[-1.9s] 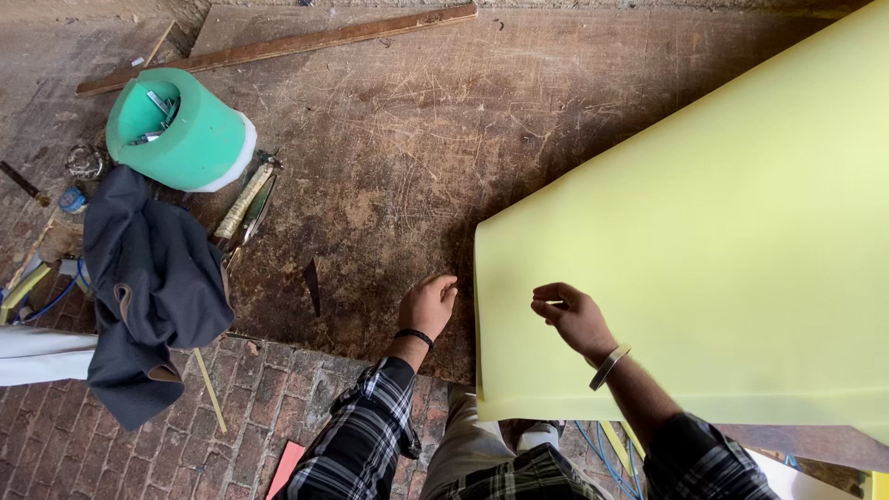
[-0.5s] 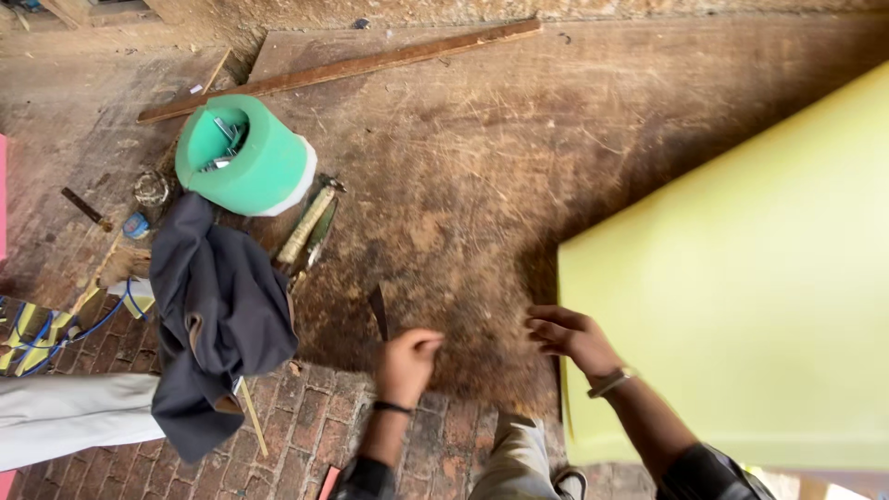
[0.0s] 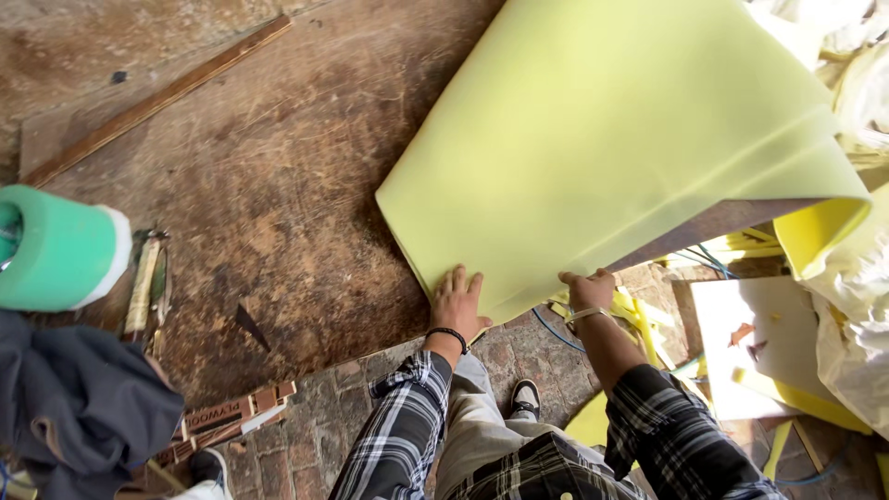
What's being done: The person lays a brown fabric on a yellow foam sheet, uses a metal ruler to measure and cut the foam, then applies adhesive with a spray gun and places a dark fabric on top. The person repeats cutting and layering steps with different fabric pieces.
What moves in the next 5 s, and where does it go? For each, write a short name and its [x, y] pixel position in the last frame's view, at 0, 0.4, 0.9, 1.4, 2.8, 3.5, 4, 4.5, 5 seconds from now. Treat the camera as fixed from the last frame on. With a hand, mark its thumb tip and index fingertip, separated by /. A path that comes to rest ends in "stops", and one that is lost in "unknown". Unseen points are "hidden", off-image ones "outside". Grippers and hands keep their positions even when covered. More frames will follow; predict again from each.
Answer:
pale yellow foam sheet: [611, 146] [596, 154] [470, 135] [543, 144] [621, 117] [606, 143] [437, 151] stops
yellow foam sheet: hidden [569, 226] [766, 99] [882, 104] [774, 269] stops
dark fabric with brown lined backing: [69, 396] [69, 396] [69, 396] [69, 396] [69, 396] [69, 396] [69, 396] [69, 396] outside
left hand: [486, 320]/[474, 277] [350, 181]/[364, 177] [174, 280]/[185, 262] [392, 265]/[360, 247] [424, 307]/[420, 302] [416, 343]/[410, 342] [232, 416]/[207, 423] [117, 420]/[118, 418] [81, 465]/[27, 493]
right hand: [562, 274]/[593, 271] [553, 242]/[548, 242] [766, 218]/[792, 222] [775, 301]/[828, 302] [867, 138]/[875, 140] [688, 282]/[674, 289] [434, 335]/[431, 337] [275, 361]/[279, 362] [151, 400]/[163, 394]

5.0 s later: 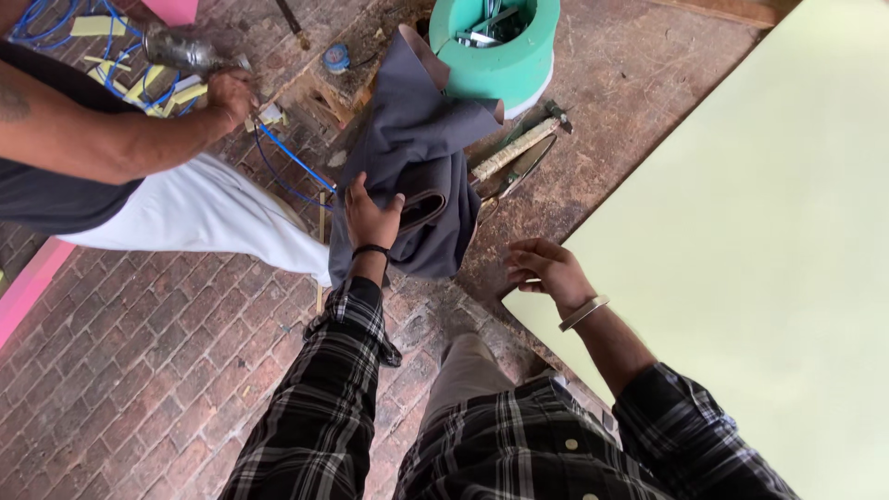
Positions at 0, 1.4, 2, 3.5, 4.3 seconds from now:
dark fabric with brown lined backing: [406, 146] [807, 306] [705, 354] outside [733, 309]
left hand: [399, 197]/[364, 174] [716, 204]/[722, 203] [681, 308]/[657, 289] [793, 111]/[785, 105] [627, 251]/[593, 256]
right hand: [516, 254]/[510, 247] outside [671, 365]/[728, 354] outside outside

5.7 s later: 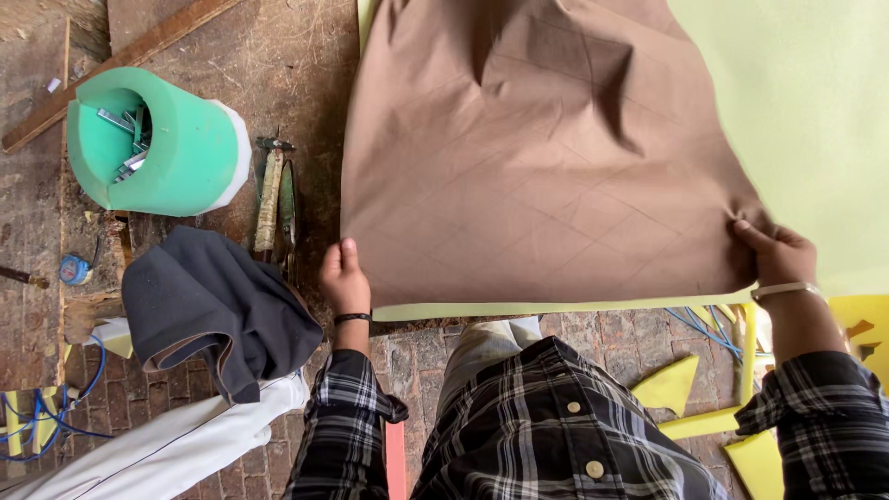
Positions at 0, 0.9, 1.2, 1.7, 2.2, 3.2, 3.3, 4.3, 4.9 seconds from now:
dark fabric with brown lined backing: [542, 153] [538, 177] [536, 177] [542, 150] [500, 132] [432, 31] [428, 30] [428, 49] [467, 133]
long wooden strip: [139, 53] [139, 53] [139, 53] [139, 53] [139, 53] [139, 53] [139, 53] outside [383, 11]
left hand: [353, 243]/[357, 249] [378, 258]/[366, 262] [379, 259]/[366, 265] [382, 261]/[363, 255] [422, 166]/[399, 128] [409, 105]/[384, 68] [406, 99]/[380, 63] outside [459, 27]/[473, 14]
right hand: [736, 225]/[738, 230] [735, 239]/[728, 253] [717, 246]/[735, 261] [720, 236]/[744, 226] [454, 51]/[455, 38] outside outside outside [484, 73]/[504, 35]

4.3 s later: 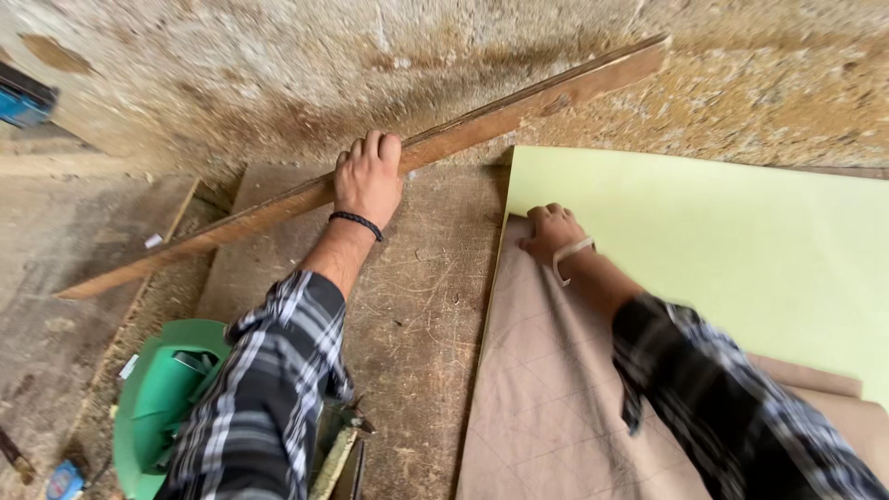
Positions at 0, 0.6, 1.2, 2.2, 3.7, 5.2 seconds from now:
dark fabric with brown lined backing: [597, 410] outside outside outside [669, 440] [658, 364]
long wooden strip: [382, 164] [580, 418] outside hidden hidden hidden
left hand: [393, 172]/[390, 150] outside outside outside [570, 288]/[552, 251] [496, 186]/[490, 172]
right hand: [513, 243]/[527, 221] outside outside outside [789, 325]/[792, 313] [831, 230]/[836, 221]

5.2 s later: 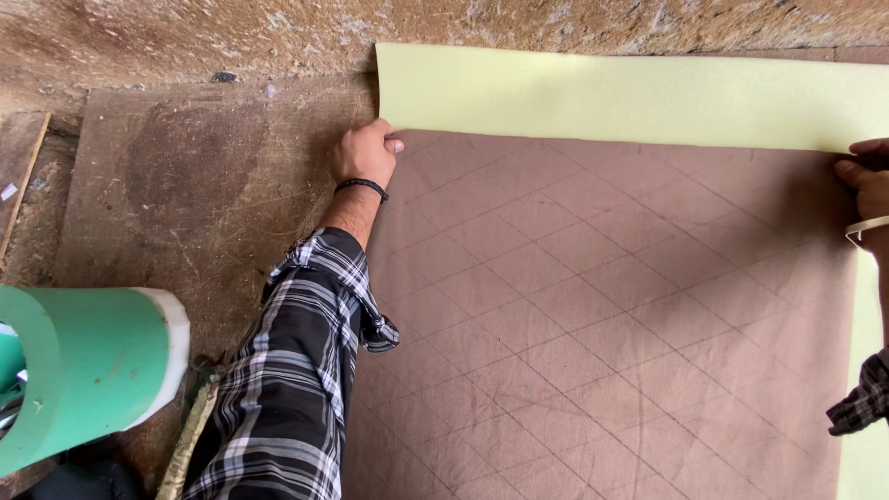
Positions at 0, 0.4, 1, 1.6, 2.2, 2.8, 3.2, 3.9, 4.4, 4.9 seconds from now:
dark fabric with brown lined backing: [604, 333] [610, 335] [600, 389] stops
folded dark grey fabric: [76, 475] [76, 475] [76, 475] [76, 475] [76, 475] [76, 475] [76, 475] outside outside outside
hammer with wrapped handle: [187, 444] [187, 444] [187, 444] [187, 444] [187, 444] [187, 444] [187, 444] [187, 444] [242, 454] [244, 453]
left hand: [395, 137]/[388, 120] [524, 367]/[530, 306] [479, 189]/[462, 140] [654, 476]/[662, 407] outside outside outside outside/[221, 494] outside/[217, 485] [221, 487]/[232, 477]
right hand: [845, 160]/[854, 147] [784, 188]/[810, 153] [727, 216]/[803, 174] [679, 481]/[762, 469] outside outside outside outside outside outside

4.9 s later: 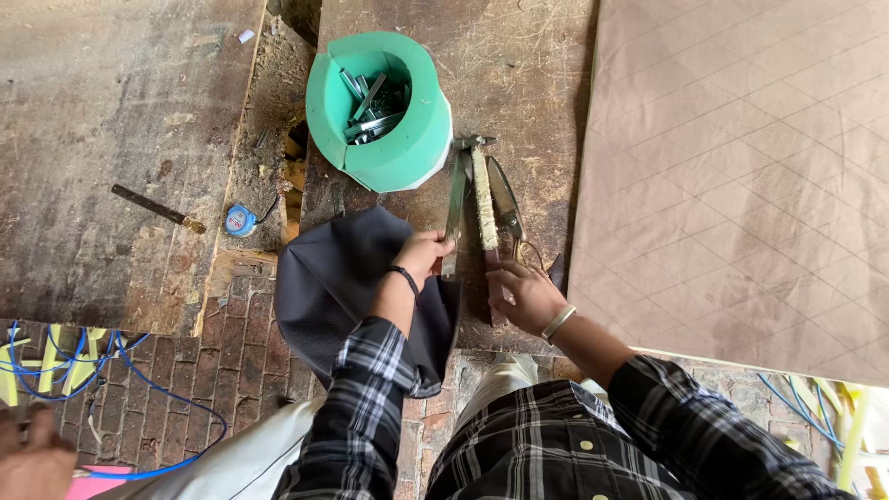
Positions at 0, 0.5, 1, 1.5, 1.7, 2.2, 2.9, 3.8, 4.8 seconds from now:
metal ruler: [454, 215] [638, 211] [767, 145] outside outside outside outside outside outside
hammer with wrapped handle: [485, 204] [454, 197] [454, 197] [454, 197] [454, 197] [454, 197] [454, 197] hidden hidden
left hand: [455, 243]/[458, 240] [639, 251]/[633, 254] [644, 183]/[634, 154] [662, 49]/[647, 13] outside outside outside outside/[864, 1] unknown
right hand: [491, 299]/[489, 274] [673, 263]/[637, 264] [750, 233]/[739, 232] [775, 44]/[764, 42] outside outside outside outside outside

